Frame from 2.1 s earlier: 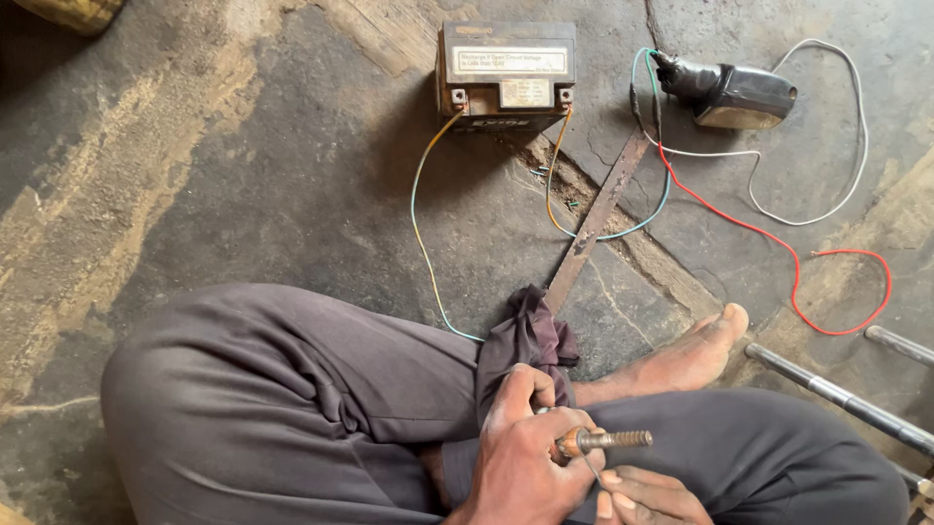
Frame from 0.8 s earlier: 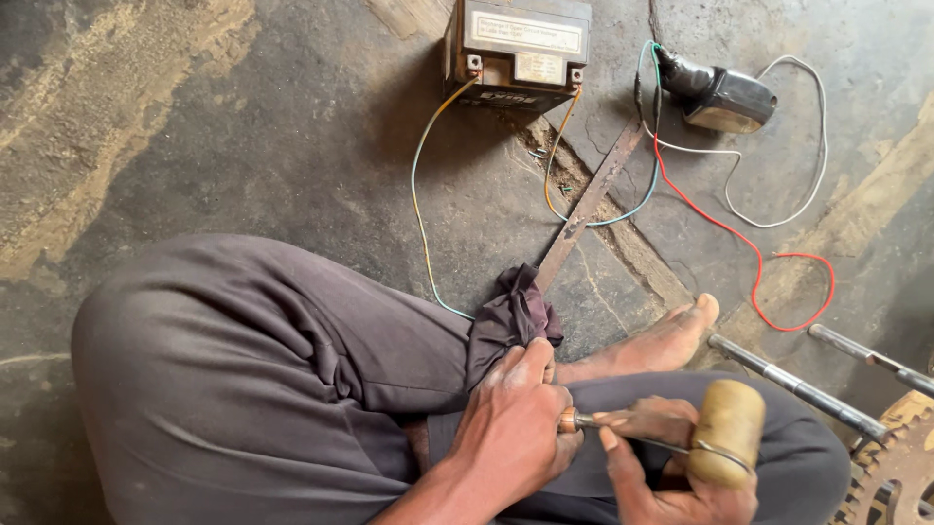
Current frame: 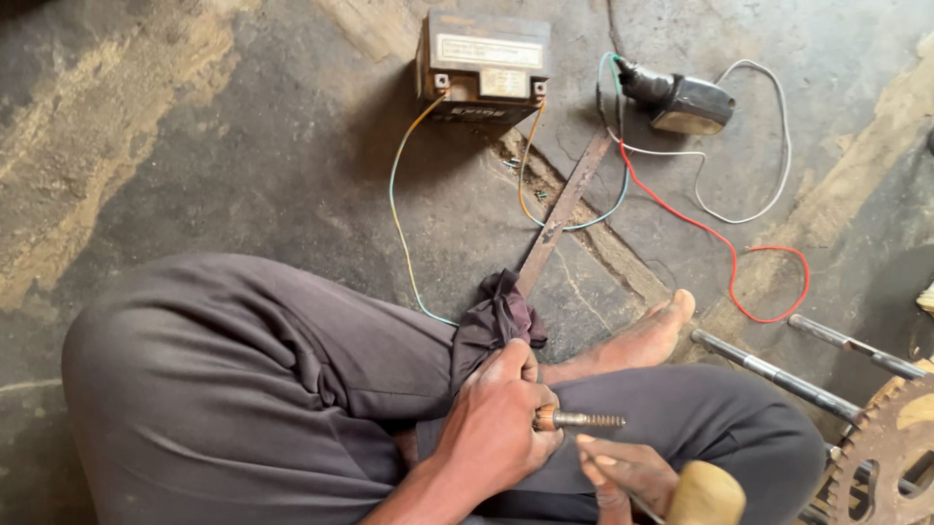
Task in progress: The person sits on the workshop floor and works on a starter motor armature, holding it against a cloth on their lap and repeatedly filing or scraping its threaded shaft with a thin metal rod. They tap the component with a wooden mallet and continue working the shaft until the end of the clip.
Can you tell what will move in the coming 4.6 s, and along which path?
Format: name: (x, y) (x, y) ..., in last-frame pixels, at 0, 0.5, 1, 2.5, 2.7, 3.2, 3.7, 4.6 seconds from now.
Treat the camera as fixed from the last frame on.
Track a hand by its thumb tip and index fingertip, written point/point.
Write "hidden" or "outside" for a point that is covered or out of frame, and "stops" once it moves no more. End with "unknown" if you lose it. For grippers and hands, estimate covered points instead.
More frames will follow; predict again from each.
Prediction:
starter motor armature: (537, 419) (529, 416) (527, 415) (531, 413) (529, 411) (528, 409) (526, 408) (530, 442)
thin metal rod with wooden mallet-like head: (657, 510) (594, 493) (598, 495) (621, 489) (627, 484) (629, 483) (603, 484) (673, 470)
left hand: (555, 432)/(550, 414) (549, 429)/(551, 408) (548, 427)/(545, 406) (556, 435)/(558, 414) (560, 437)/(564, 418) (559, 431)/(559, 409) (558, 423)/(561, 399) (540, 469)/(575, 447)
right hand: (585, 492)/(573, 471) (573, 458)/(580, 453) (569, 474)/(591, 462) (590, 450)/(593, 444) (590, 444)/(595, 439) (591, 439)/(602, 438) (577, 448)/(587, 446) (607, 447)/(624, 437)

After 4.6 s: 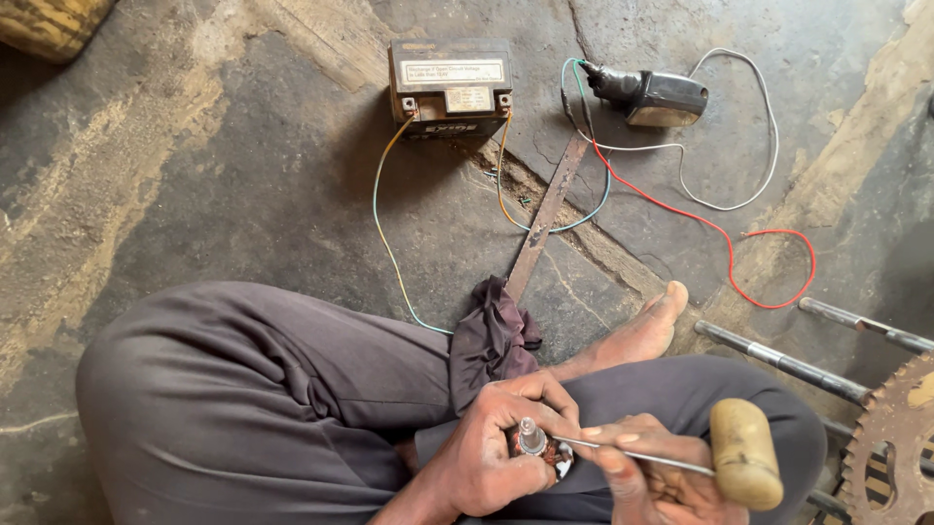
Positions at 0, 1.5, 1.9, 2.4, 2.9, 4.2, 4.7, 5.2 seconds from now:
starter motor armature: (534, 445) (559, 436) (560, 434) (564, 435) (565, 435) (556, 412) (501, 424) (499, 443)
thin metal rod with wooden mallet-like head: (683, 465) (682, 461) (663, 454) (673, 449) (677, 438) (675, 500) (614, 476) (619, 442)
dark purple cloth: (493, 335) (493, 335) (493, 335) (493, 335) (493, 335) (493, 335) (479, 348) (468, 346)
left hand: (545, 471)/(580, 447) (569, 445)/(576, 413) (571, 440)/(579, 407) (569, 440)/(577, 406) (570, 440)/(577, 412) (559, 422)/(555, 402) (518, 439)/(485, 420) (513, 505)/(489, 449)
right hand: (615, 446)/(631, 435) (603, 449)/(616, 445) (599, 432)/(609, 429) (602, 431)/(610, 429) (603, 427)/(613, 427) (638, 463)/(665, 470) (589, 447)/(593, 438) (626, 466)/(640, 460)

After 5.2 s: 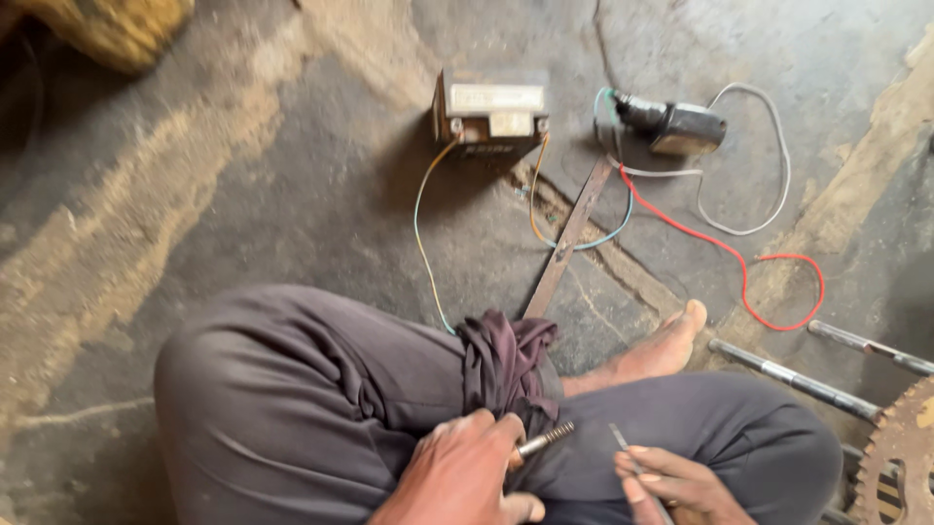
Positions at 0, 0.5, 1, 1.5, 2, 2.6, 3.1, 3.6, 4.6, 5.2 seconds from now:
starter motor armature: (517, 452) (486, 292) (479, 282) (477, 293) (480, 293) (527, 436) (526, 449) (526, 445) (447, 398) (437, 401)
thin metal rod with wooden mallet-like head: (630, 456) (690, 385) (604, 287) (561, 312) (622, 303) (618, 492) (597, 504) (723, 442) (917, 348) (778, 363)
rusty sprocket stand with metal legs: (905, 467) (905, 467) (905, 467) (905, 467) (905, 467) (905, 467) (905, 467) (905, 467) (885, 413) (789, 420)
left hand: (530, 513)/(506, 458) (508, 344)/(478, 300) (482, 310)/(462, 268) (480, 315)/(458, 275) (499, 309)/(471, 275) (552, 450)/(519, 438) (554, 466)/(518, 443) (552, 464)/(524, 446) (484, 406)/(472, 390) (464, 415)/(452, 408)
right hand: (637, 480)/(652, 475) (625, 370)/(626, 355) (556, 281)/(560, 273) (522, 299)/(519, 291) (575, 288)/(578, 278) (604, 483)/(617, 475) (580, 474)/(592, 478) outside/(622, 495) outside (774, 325)/(762, 307)

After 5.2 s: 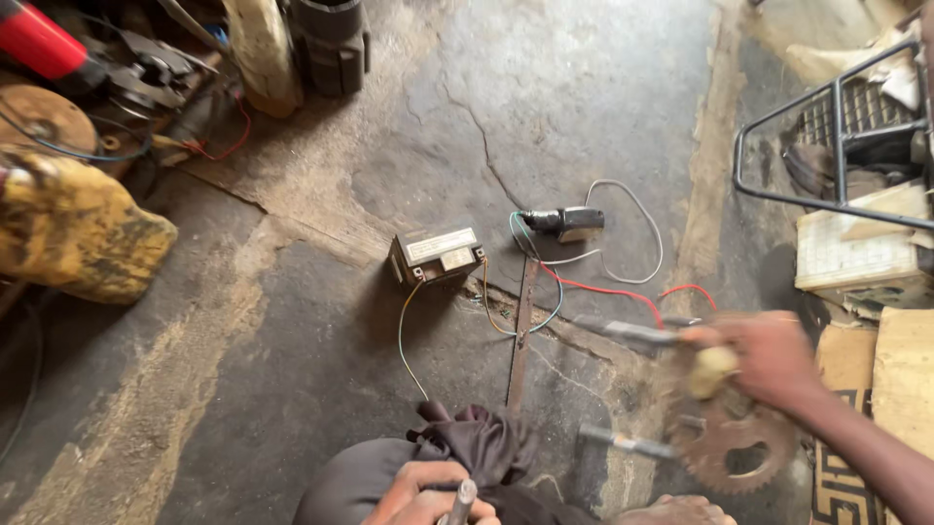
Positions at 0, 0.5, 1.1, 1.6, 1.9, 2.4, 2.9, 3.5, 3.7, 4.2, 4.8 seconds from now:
starter motor armature: (458, 509) (402, 478) (573, 491) (583, 424) (583, 449) (573, 467) (583, 464) (560, 472) (560, 472) (560, 472) (554, 486)
thin metal rod with wooden mallet-like head: (711, 372) (509, 378) (686, 364) (781, 373) (669, 484) (651, 514) (583, 522) outside outside outside outside
rusty sprocket stand with metal legs: (730, 416) (611, 407) (612, 380) stops
left hand: (486, 514)/(474, 510) (439, 459)/(427, 454) (542, 491)/(549, 483) (598, 444)/(563, 416) (597, 477)/(570, 440) (576, 483)/(564, 466) (592, 475)/(572, 446) outside/(698, 521) outside outside (574, 494)/(565, 467)
right hand: (695, 342)/(681, 331) (489, 350)/(513, 342) (682, 331)/(661, 321) (798, 352)/(719, 348) (644, 463)/(645, 462) (617, 482)/(635, 489) (587, 498)/(586, 499) outside outside outside (620, 511)/(630, 499)

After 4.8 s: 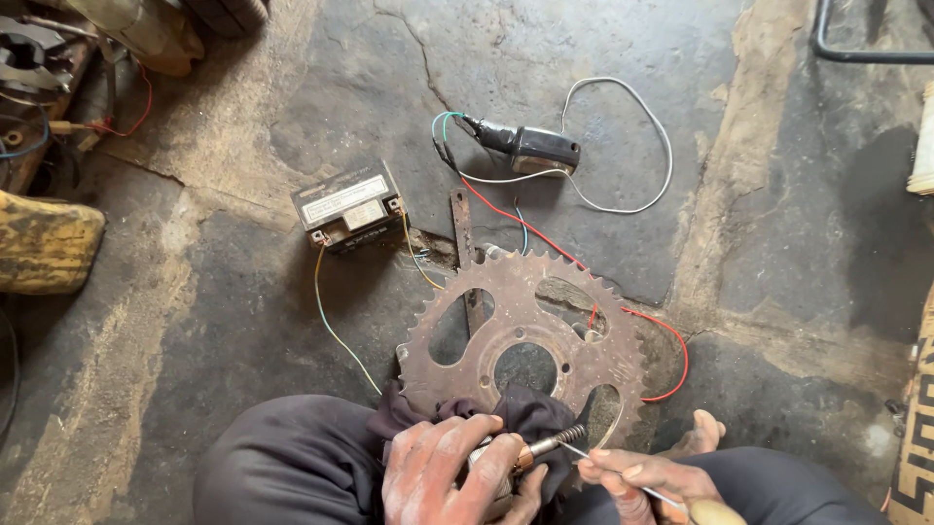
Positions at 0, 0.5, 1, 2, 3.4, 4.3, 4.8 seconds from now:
starter motor armature: (496, 462) (503, 459) (480, 462) (477, 461) (475, 461) (476, 453) (477, 454)
thin metal rod with wooden mallet-like head: (664, 499) (643, 514) (707, 474) (615, 500) (608, 503) (623, 488) (612, 493)
left hand: (531, 467)/(508, 442) (538, 466)/(520, 447) (550, 493)/(489, 440) (514, 470)/(491, 428) (501, 460)/(482, 432) (508, 454)/(486, 422) (505, 451)/(484, 430)
right hand: (633, 469)/(642, 458) (613, 488)/(629, 486) (657, 443)/(675, 437) (567, 458)/(586, 467) (569, 455)/(588, 464) (572, 445)/(585, 444) (571, 448)/(586, 452)

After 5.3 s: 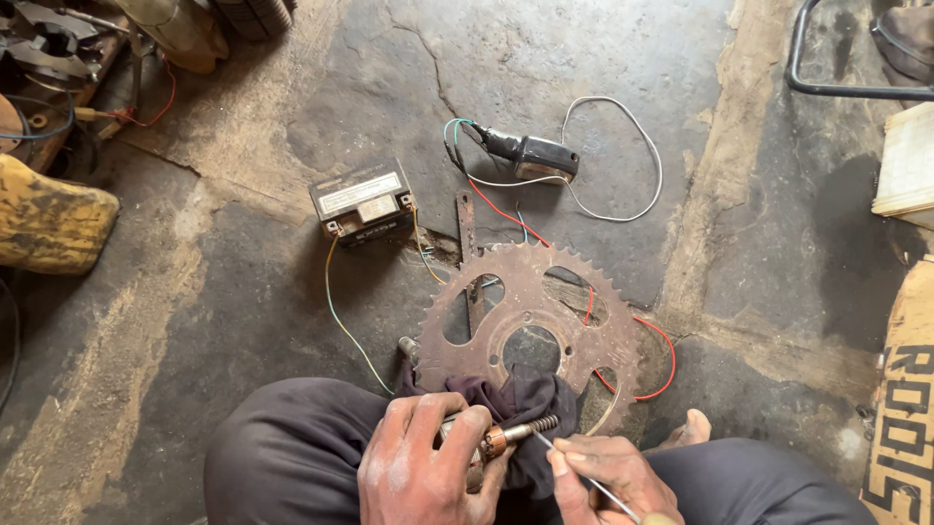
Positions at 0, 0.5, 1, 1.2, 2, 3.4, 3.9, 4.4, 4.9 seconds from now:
thin metal rod with wooden mallet-like head: (613, 497) (606, 489) (587, 489) stops

